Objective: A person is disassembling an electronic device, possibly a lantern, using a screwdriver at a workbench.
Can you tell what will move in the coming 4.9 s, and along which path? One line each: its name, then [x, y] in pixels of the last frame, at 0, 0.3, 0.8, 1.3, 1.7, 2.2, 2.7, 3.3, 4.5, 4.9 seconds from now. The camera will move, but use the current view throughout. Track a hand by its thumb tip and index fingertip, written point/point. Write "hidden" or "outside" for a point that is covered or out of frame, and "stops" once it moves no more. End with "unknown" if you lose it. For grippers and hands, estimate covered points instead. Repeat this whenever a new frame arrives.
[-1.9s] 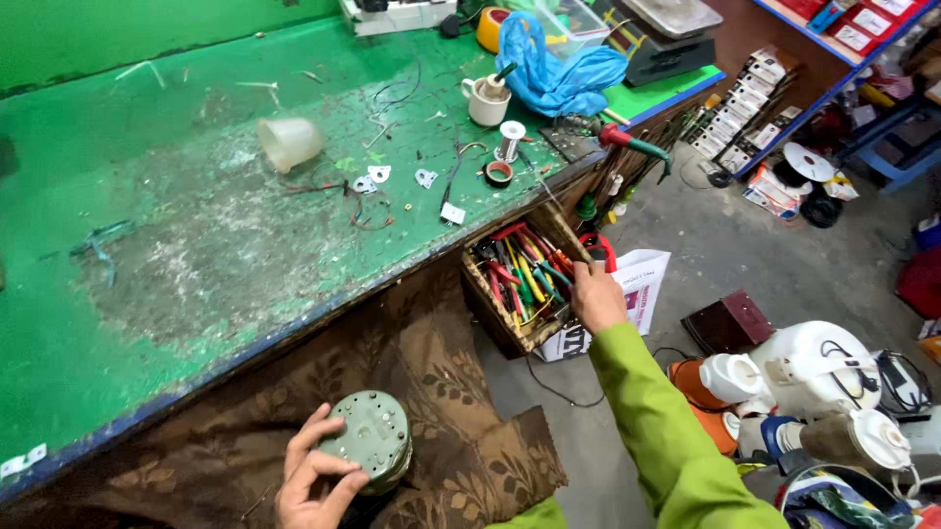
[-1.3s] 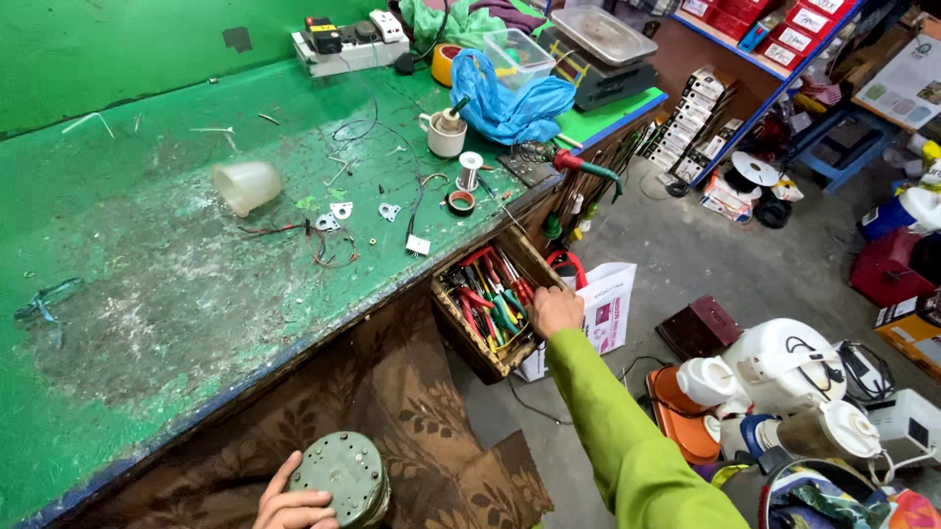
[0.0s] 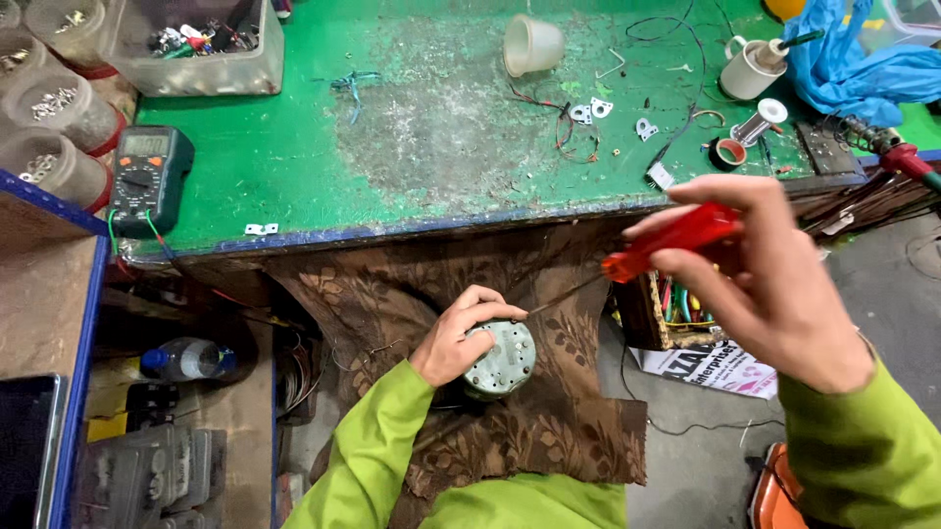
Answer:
round grey-green lantern body: [497, 359] [501, 359] [503, 361] [505, 366] [512, 372] [518, 375] stops
red-handled screwdriver: [635, 259] [597, 252] [589, 266] [568, 287] [592, 294] [615, 295] [622, 298] [614, 299] [626, 298] [629, 308]
left hand: [486, 334]/[522, 316] [488, 335]/[519, 314] [492, 337]/[521, 317] [525, 338]/[527, 329] [530, 343]/[526, 335] [540, 346]/[535, 337] stops
right hand: [663, 259]/[679, 202] [610, 254]/[615, 198] [602, 276]/[599, 221] [538, 301]/[596, 265] [586, 315]/[612, 274] [613, 327]/[614, 279] [627, 320]/[623, 277] [599, 322]/[661, 270] [611, 325]/[663, 278] [628, 323]/[652, 308]

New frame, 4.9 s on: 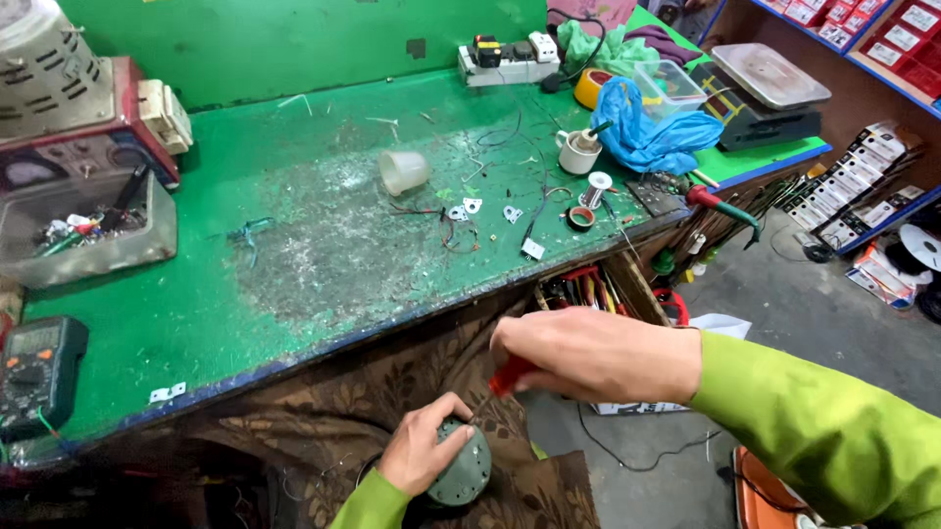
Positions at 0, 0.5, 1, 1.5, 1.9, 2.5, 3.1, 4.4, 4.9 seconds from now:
round grey-green lantern body: [457, 464] [457, 467] [455, 463] [453, 462] [451, 460] [449, 461] [446, 460] [432, 451] [448, 451]
red-handled screwdriver: [506, 379] [508, 371] [494, 372] [496, 372] [491, 370] [499, 365] [509, 359] [465, 446] [478, 466]
left hand: [470, 429]/[466, 422] [468, 431]/[466, 425] [464, 428]/[459, 420] [463, 428]/[459, 420] [461, 427]/[456, 418] [459, 426]/[455, 417] [450, 422]/[453, 414] [451, 498]/[426, 478] [454, 489]/[445, 477]
right hand: [507, 392]/[525, 373] [492, 378]/[538, 331] [500, 379]/[486, 370] [500, 382]/[490, 363] [491, 392]/[477, 352] [505, 378]/[482, 326] [513, 372]/[515, 311] [488, 457]/[468, 397] [480, 496]/[520, 447]

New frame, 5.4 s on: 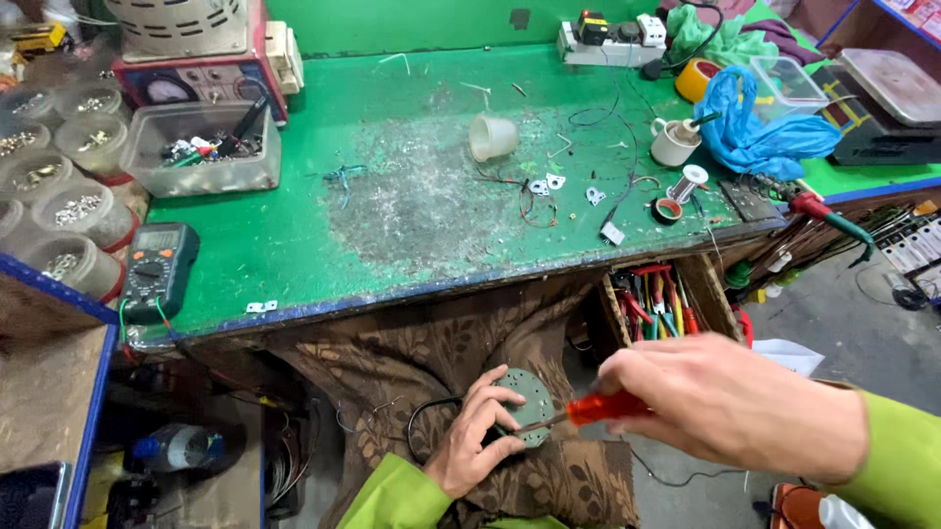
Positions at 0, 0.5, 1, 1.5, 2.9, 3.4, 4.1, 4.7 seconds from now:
red-handled screwdriver: [587, 410] [602, 411] [597, 410] [602, 406] [608, 400] [608, 409] [590, 416] [595, 413]
right hand: [609, 430]/[617, 395] [623, 434]/[632, 395] [608, 432]/[647, 394] [606, 429]/[657, 385] [610, 417]/[670, 379] [609, 421]/[674, 388] [619, 433]/[599, 411] [616, 432]/[609, 386]

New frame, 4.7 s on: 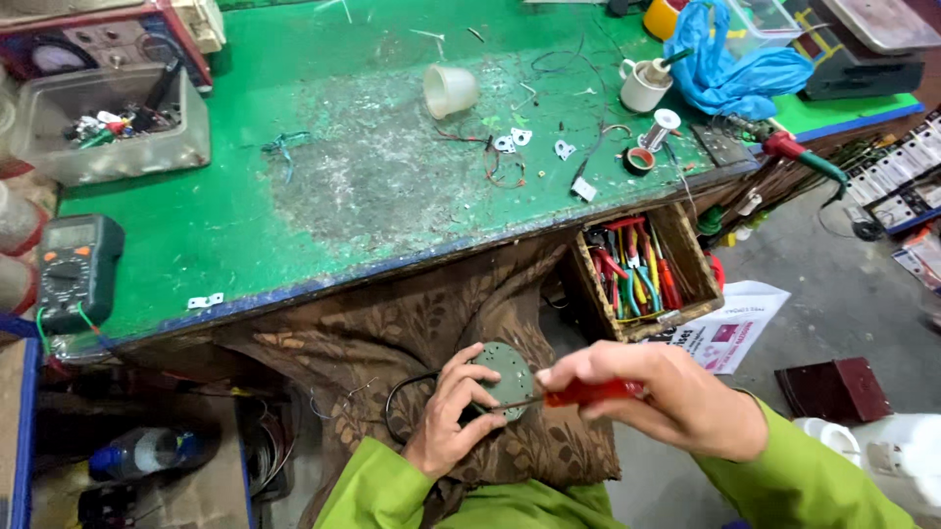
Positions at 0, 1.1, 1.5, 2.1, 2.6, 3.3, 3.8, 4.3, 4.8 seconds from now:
round grey-green lantern body: [500, 382] [491, 383] [492, 384] [490, 392] [490, 398] stops
red-handled screwdriver: [568, 392] [569, 327] [567, 329] [539, 347] [538, 351] [536, 352] [549, 342] stops
left hand: [502, 413]/[491, 410] [495, 414]/[480, 355] [496, 415]/[476, 356] [474, 372]/[471, 366] [472, 376]/[468, 371] [473, 379]/[469, 374] stops
right hand: [591, 408]/[580, 364] [584, 338]/[603, 284] [583, 340]/[598, 288] [559, 365]/[555, 331] [553, 369]/[562, 337] [558, 371]/[529, 329] [558, 369]/[588, 319] [552, 361]/[581, 308] [548, 362]/[605, 318]

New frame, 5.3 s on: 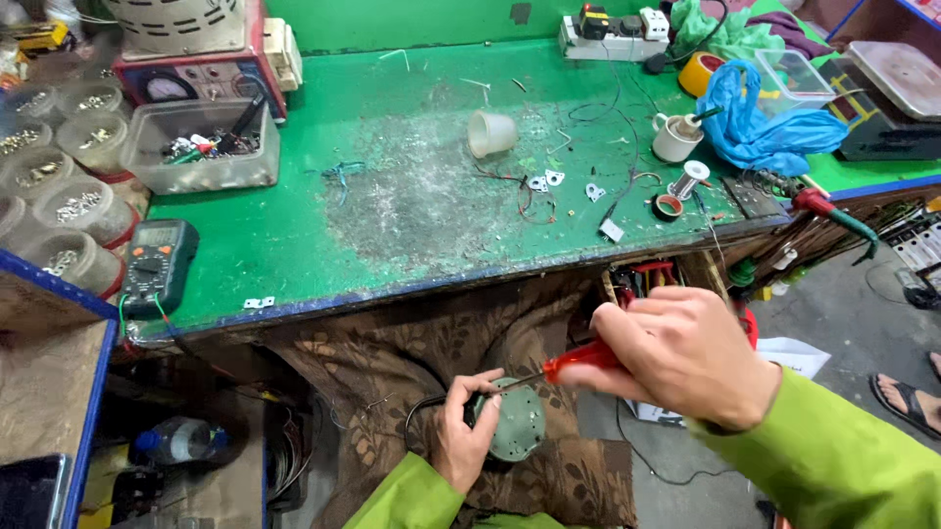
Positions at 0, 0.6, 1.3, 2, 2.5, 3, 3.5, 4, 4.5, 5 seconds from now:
red-handled screwdriver: [568, 364] [570, 358] [569, 362] [565, 359] [562, 358] [567, 356] [658, 369] [674, 420] [658, 417] [654, 423]
left hand: [494, 401]/[492, 393] [498, 399]/[495, 391] [498, 401]/[495, 392] [495, 398]/[493, 393] [484, 392]/[482, 386] [495, 393]/[493, 387] [516, 424]/[516, 388] [545, 451]/[548, 424] [543, 446]/[544, 427] [556, 441]/[543, 429]
right hand: [559, 378]/[632, 349] [565, 376]/[628, 341] [593, 373]/[586, 347] [562, 375]/[623, 340] [562, 382]/[590, 330] [572, 372]/[572, 320] [685, 378]/[710, 326] [702, 436]/[726, 387] [679, 428]/[701, 380] [655, 436]/[713, 417]

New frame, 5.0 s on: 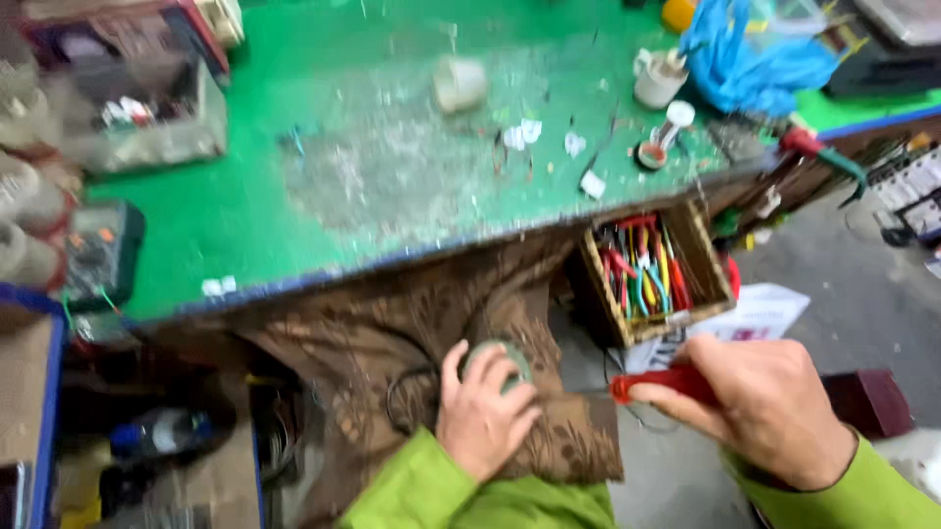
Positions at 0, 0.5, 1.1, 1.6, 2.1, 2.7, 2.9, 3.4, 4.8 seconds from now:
round grey-green lantern body: [496, 376] [494, 375] [502, 400] [502, 424] stops
red-handled screwdriver: [638, 388] [619, 388] [632, 417] [651, 446] [657, 460] [650, 444] [652, 463] [650, 447] [647, 468]
left hand: [540, 409]/[527, 399] [539, 405]/[517, 394] [550, 429]/[531, 422] [561, 455]/[546, 444] [564, 459]/[546, 448] [561, 460]/[543, 449] [564, 464]/[544, 452] [562, 460]/[541, 451] [557, 461]/[535, 448]
right hand: [639, 401]/[697, 378] [648, 411]/[613, 371] [649, 441]/[649, 411] [675, 470]/[672, 431] [681, 486]/[652, 433] [651, 464]/[724, 420] [673, 491]/[666, 452] [675, 482]/[638, 407] [670, 495]/[658, 452]

